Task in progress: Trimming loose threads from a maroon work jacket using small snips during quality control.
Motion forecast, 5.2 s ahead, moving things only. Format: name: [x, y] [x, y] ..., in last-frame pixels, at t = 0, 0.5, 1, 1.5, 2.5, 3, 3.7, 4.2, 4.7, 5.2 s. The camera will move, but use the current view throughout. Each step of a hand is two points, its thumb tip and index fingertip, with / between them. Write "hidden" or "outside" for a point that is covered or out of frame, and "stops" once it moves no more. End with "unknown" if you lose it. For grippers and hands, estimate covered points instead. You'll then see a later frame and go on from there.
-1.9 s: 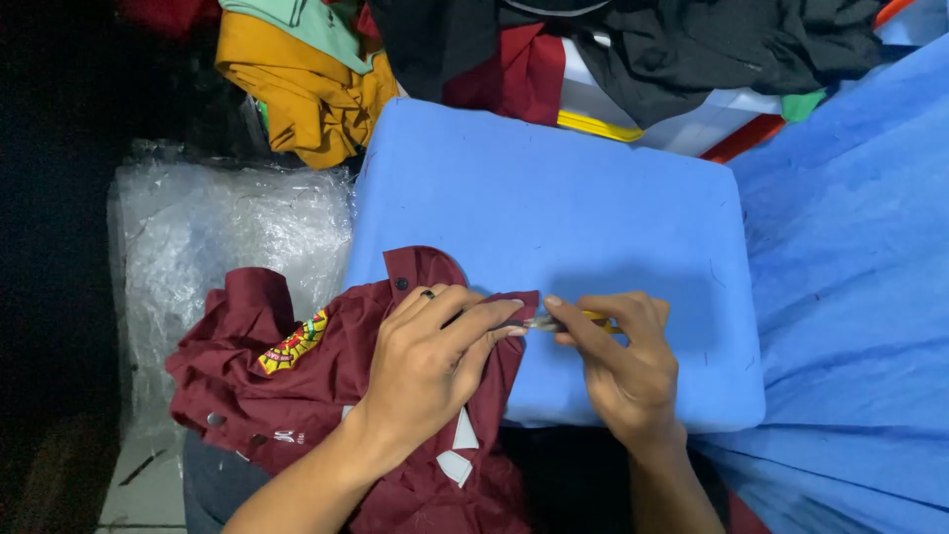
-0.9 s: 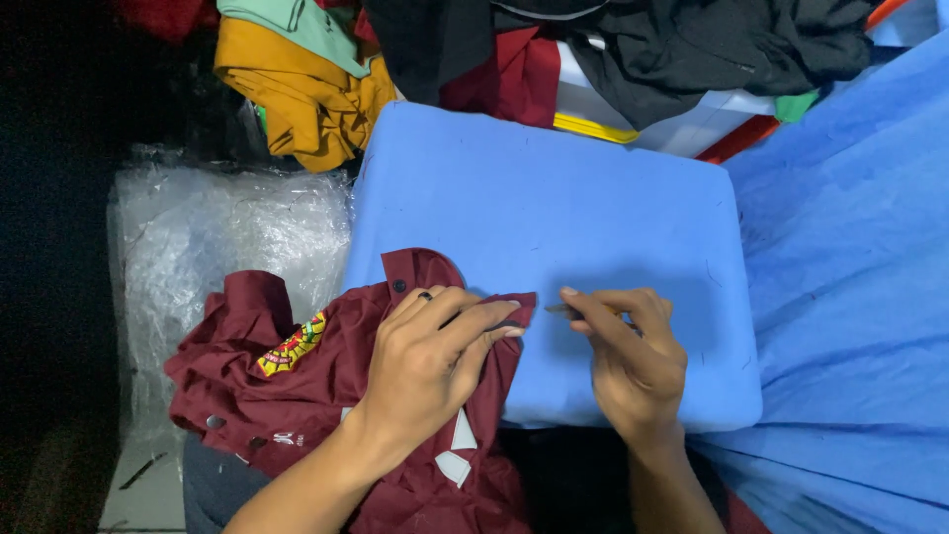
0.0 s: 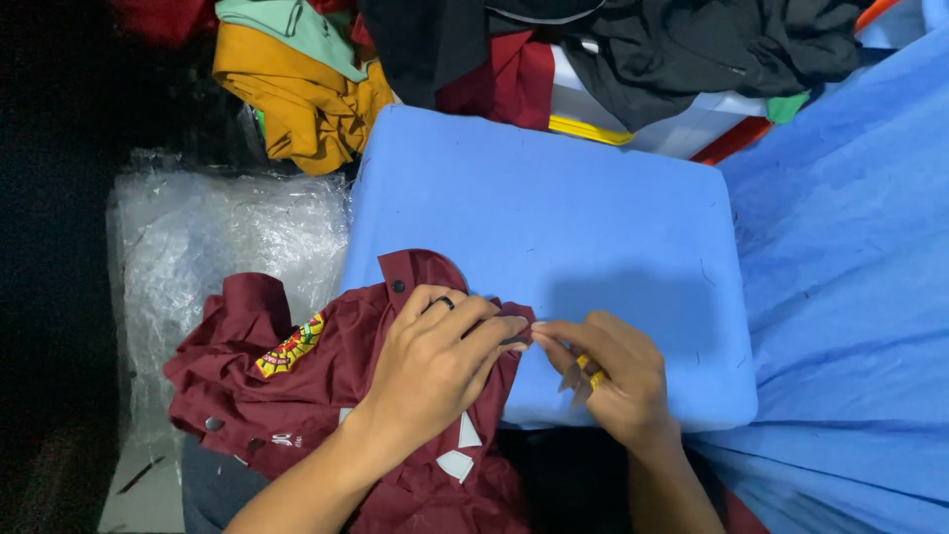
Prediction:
maroon work jacket: [351, 392] [351, 394] [350, 393] [356, 393] [367, 398] [371, 402] [368, 408] [370, 410] [375, 417] [369, 426]
yellow-handled thread snips: [584, 374] [626, 346] [644, 338] [663, 327] [673, 335] [628, 328] [695, 328] [685, 320] [719, 310] [578, 372]
left hand: [517, 331]/[522, 324] [520, 331]/[523, 301] [495, 355]/[525, 307] [537, 378]/[490, 331] [496, 358]/[486, 369] [467, 470]/[523, 369] [402, 353]/[441, 345] [423, 337]/[414, 341] [446, 343]/[426, 359] [449, 343]/[435, 355]
right hand: [542, 344]/[538, 333] [596, 297]/[573, 286] [595, 291]/[589, 268] [622, 281]/[622, 257] [648, 274]/[636, 263] [578, 304]/[601, 338] [640, 295]/[627, 311] [631, 291]/[642, 294] [676, 283]/[680, 279] [533, 342]/[529, 313]

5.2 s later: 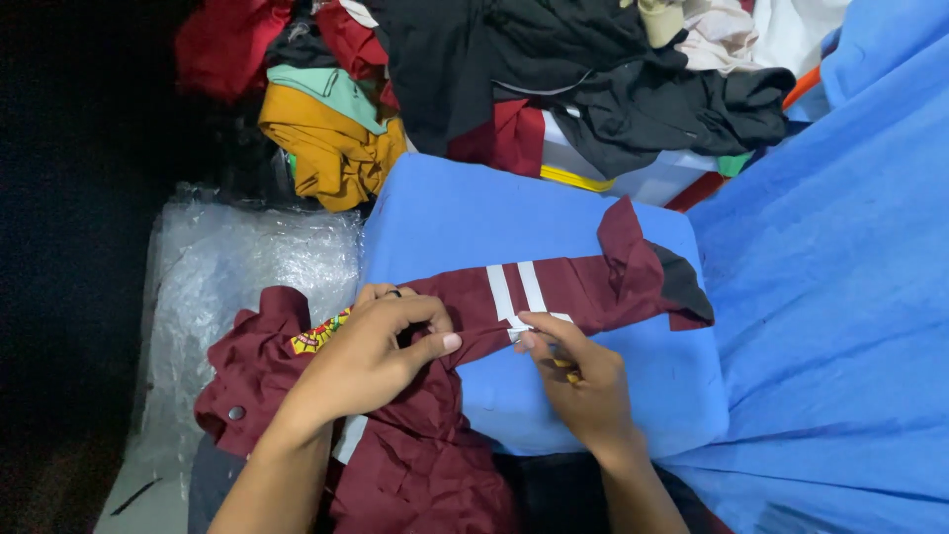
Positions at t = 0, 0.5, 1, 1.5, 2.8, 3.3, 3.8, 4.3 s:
maroon work jacket: [385, 411] [389, 406] [391, 405] [389, 405] [409, 389] [409, 385] [411, 389] [443, 384]
yellow-handled thread snips: [566, 369] [540, 388] [545, 382] [550, 387] [585, 335] [566, 344] [593, 342] [663, 325]
left hand: [458, 340]/[445, 351] [453, 327]/[429, 348] [476, 333]/[464, 357] [481, 339]/[475, 359] [509, 351]/[500, 350] [495, 344]/[494, 354] [485, 342]/[484, 343] [377, 289]/[360, 282]
right hand: [528, 344]/[525, 319] [505, 361]/[501, 326] [515, 355]/[511, 328] [506, 370]/[499, 338] [529, 318]/[528, 330] [519, 340]/[519, 339] [540, 328]/[540, 327] [625, 322]/[629, 323]

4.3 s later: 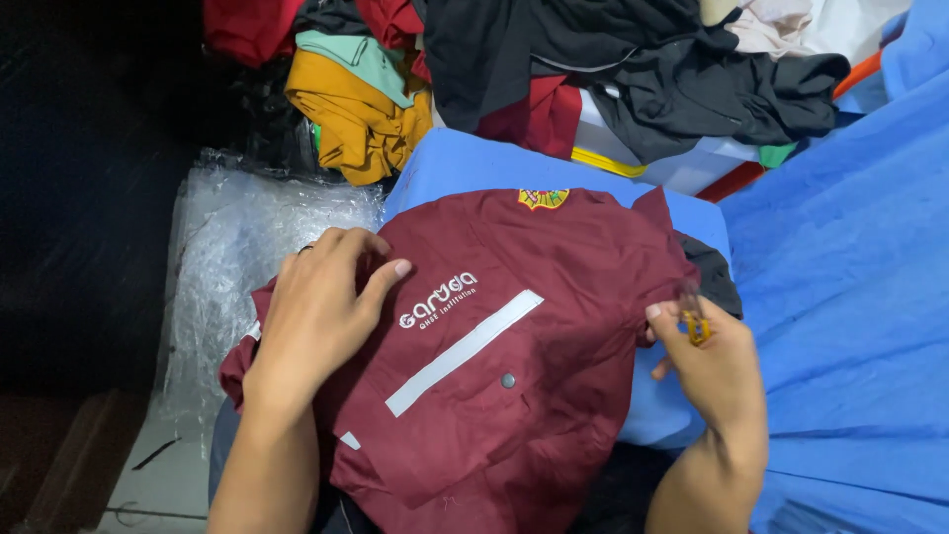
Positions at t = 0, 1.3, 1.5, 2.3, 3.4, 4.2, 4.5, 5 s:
maroon work jacket: [467, 363] [481, 360] [479, 366] [479, 364] [472, 332] [481, 333] [473, 333] [472, 324]
yellow-handled thread snips: [692, 317] [771, 421] [615, 346] [602, 317] [644, 322] [639, 305] [630, 318] [621, 316]
left hand: [408, 264]/[390, 256] [492, 244]/[482, 212] [494, 285]/[469, 281] [475, 381]/[513, 322] [445, 194]/[447, 185] [577, 340]/[562, 294] [558, 324]/[544, 308] [561, 304]/[558, 296]
right hand: [653, 312]/[657, 313] [714, 371]/[735, 354] [607, 336]/[601, 329] [577, 313]/[604, 329] [622, 298]/[622, 325] [602, 298]/[616, 295] [595, 325]/[594, 285] [581, 311]/[575, 297]

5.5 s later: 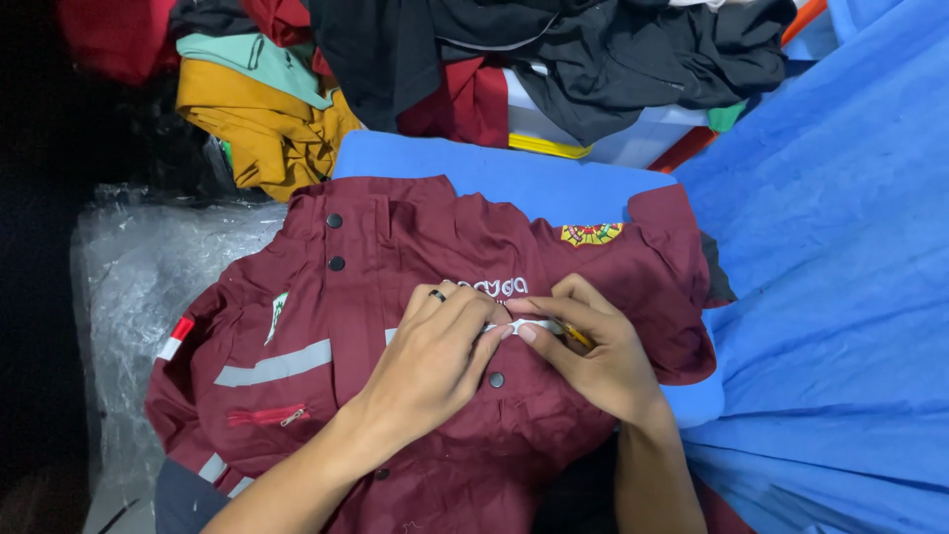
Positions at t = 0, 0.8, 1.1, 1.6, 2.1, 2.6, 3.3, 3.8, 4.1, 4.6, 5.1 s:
yellow-handled thread snips: [571, 334] [573, 336] [574, 333] [585, 336] [584, 347] [571, 339] [586, 337] [575, 319] [572, 317] [568, 317] [562, 315]
left hand: [504, 325]/[499, 332] [503, 331]/[504, 325] [504, 330]/[504, 322] [508, 340]/[513, 329] [512, 340]/[518, 320] [514, 340]/[520, 326] [512, 339]/[515, 327] [514, 338]/[511, 326] [512, 338]/[511, 323] [511, 341]/[507, 327] [505, 332]/[506, 330]
right hand: [524, 332]/[515, 300] [519, 321]/[519, 300] [536, 305]/[528, 306] [541, 309]/[536, 308] [533, 332]/[529, 323] [531, 355]/[542, 319] [572, 359]/[555, 322] [571, 327]/[547, 303] [564, 324]/[543, 303] [558, 325]/[539, 304] [556, 323]/[534, 303]

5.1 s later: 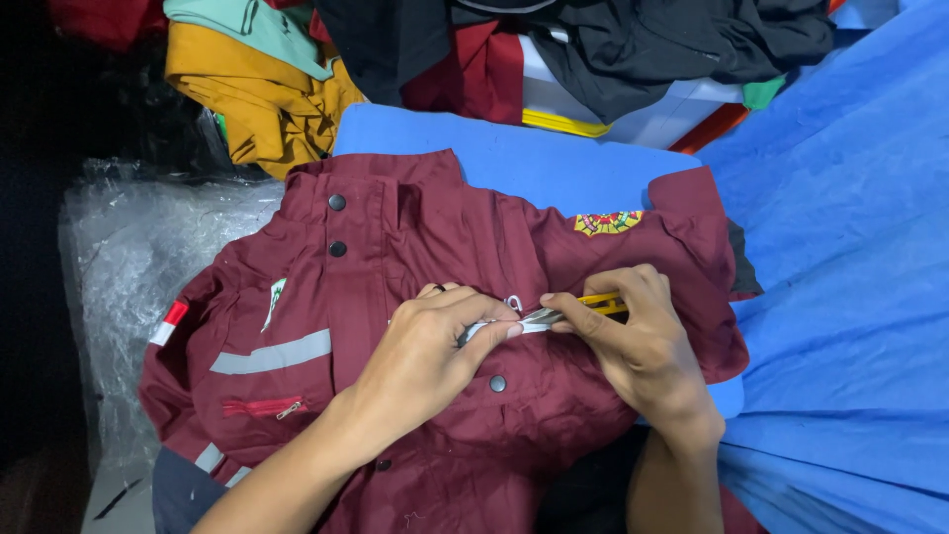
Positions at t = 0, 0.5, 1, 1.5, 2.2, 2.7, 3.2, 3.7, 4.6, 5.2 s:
yellow-handled thread snips: [577, 310] [575, 309] [575, 308] [576, 305] [592, 280] [569, 338] [583, 353] [603, 368] [613, 354] [553, 386]
left hand: [515, 329]/[516, 325] [514, 328]/[515, 327] [513, 328]/[515, 327] [512, 328]/[513, 327] [496, 305]/[502, 314] [511, 308]/[487, 302] [509, 333]/[513, 317] [506, 332]/[496, 328] [515, 346]/[498, 318] [503, 337]/[500, 324]
right hand: [570, 319]/[547, 297] [566, 318]/[544, 297] [566, 316]/[542, 298] [569, 309]/[548, 291] [571, 293]/[569, 253] [541, 336]/[537, 305] [535, 342]/[548, 323] [547, 336]/[547, 320] [558, 309]/[559, 298] [513, 332]/[514, 325]

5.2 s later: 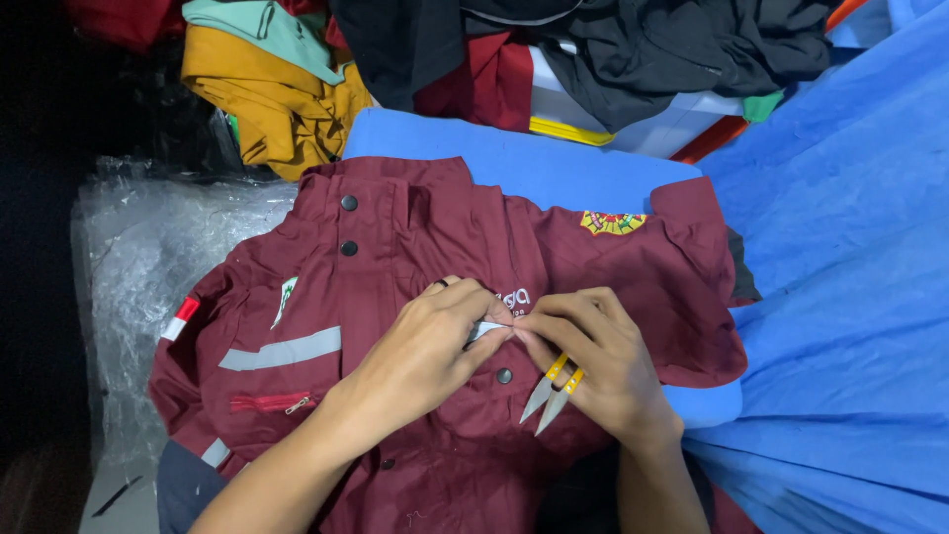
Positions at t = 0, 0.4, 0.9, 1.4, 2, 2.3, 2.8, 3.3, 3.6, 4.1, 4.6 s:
yellow-handled thread snips: [559, 384] [564, 372] [594, 331] [587, 355] [584, 358] [585, 366] [581, 306] [569, 307] stops
right hand: [521, 331]/[522, 324] [531, 322]/[534, 318] [540, 330]/[547, 307] [537, 334]/[535, 316] [531, 331]/[522, 308] [533, 331]/[525, 322] [530, 328]/[544, 262] [549, 326]/[547, 293] [556, 318]/[550, 295] [552, 317]/[544, 300] [551, 317]/[543, 299]

